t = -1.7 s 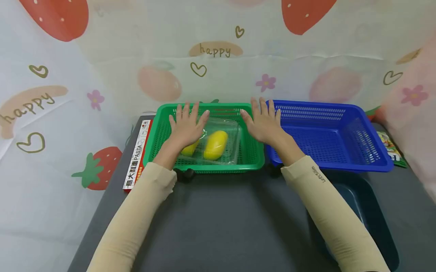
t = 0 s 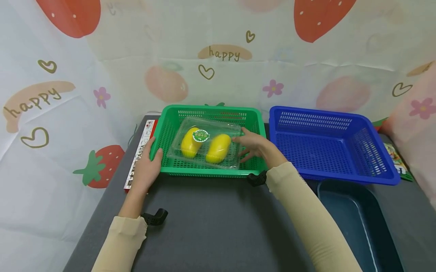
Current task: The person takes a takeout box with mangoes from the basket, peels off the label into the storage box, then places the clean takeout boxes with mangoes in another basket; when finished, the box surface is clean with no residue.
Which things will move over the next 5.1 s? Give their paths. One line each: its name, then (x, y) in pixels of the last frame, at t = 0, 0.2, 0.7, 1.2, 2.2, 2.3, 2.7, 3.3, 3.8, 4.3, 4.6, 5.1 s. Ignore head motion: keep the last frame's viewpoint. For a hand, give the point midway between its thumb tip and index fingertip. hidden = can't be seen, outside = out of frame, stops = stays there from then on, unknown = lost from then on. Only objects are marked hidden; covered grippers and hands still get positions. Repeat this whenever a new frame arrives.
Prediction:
clear takeout box with two mangoes: (205, 144) (204, 143) (207, 138) (218, 139) (247, 227) (249, 234) (244, 233) (244, 227) (244, 223) stops
round green and white label: (200, 135) (200, 135) (201, 130) (210, 131) (234, 219) (235, 226) (233, 225) (234, 221) (235, 220) (235, 220) (237, 220) (240, 218)
left hand: (160, 142) (159, 142) (157, 140) (158, 141) (159, 141) (159, 140) (159, 140) (159, 139) (158, 143) (229, 215) (238, 219) (242, 216)
right hand: (234, 132) (233, 132) (236, 126) (249, 123) (278, 192) (279, 198) (273, 204) (276, 214) (270, 224) stops

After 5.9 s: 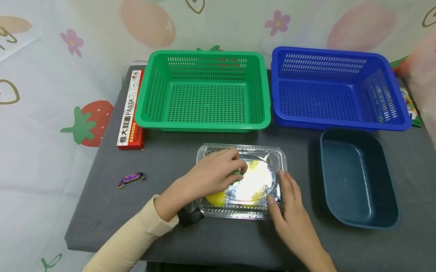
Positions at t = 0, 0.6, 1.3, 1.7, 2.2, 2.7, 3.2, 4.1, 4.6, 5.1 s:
round green and white label: (237, 175) (238, 174) (238, 174) (238, 174) (233, 176) (238, 175) (250, 174) (250, 179) (249, 180) (253, 173)
left hand: (239, 174) (240, 172) (232, 168) (231, 168) (229, 164) (237, 160) (239, 163) (238, 169) (214, 174) (217, 171)
right hand: (267, 180) (266, 180) (267, 179) (266, 179) (266, 180) (266, 180) (265, 182) (274, 174) (260, 187) (255, 183)

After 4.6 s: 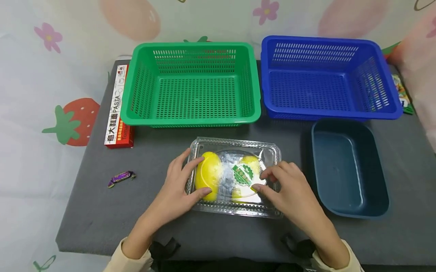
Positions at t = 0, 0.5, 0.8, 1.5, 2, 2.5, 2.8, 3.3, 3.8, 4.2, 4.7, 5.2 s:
clear takeout box with two mangoes: (233, 177) (237, 172) (238, 173) (238, 173) (238, 173) (238, 173) (238, 173) (238, 173) (240, 176) (239, 176) (242, 178) (264, 157)
round green and white label: (243, 175) (246, 167) (243, 166) (295, 148) (340, 157) (331, 164) stops
left hand: (207, 170) (210, 168) (210, 168) (208, 166) (208, 167) (209, 166) (208, 166) (207, 165) (199, 159) (198, 158) (198, 158) (214, 129)
right hand: (253, 181) (248, 177) (248, 175) (288, 159) (335, 165) (331, 171) (330, 168) (359, 134) (376, 87) (372, 85) stops

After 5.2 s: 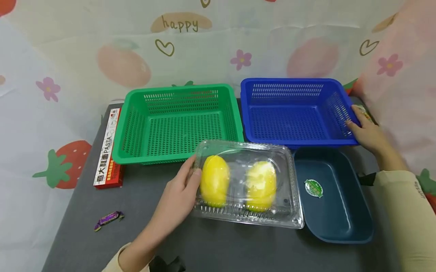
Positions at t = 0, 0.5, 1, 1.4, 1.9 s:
clear takeout box with two mangoes: (245, 184) (277, 136) (288, 107) (292, 105) (292, 111)
left hand: (198, 159) (223, 116) (243, 94) (251, 96) (255, 103)

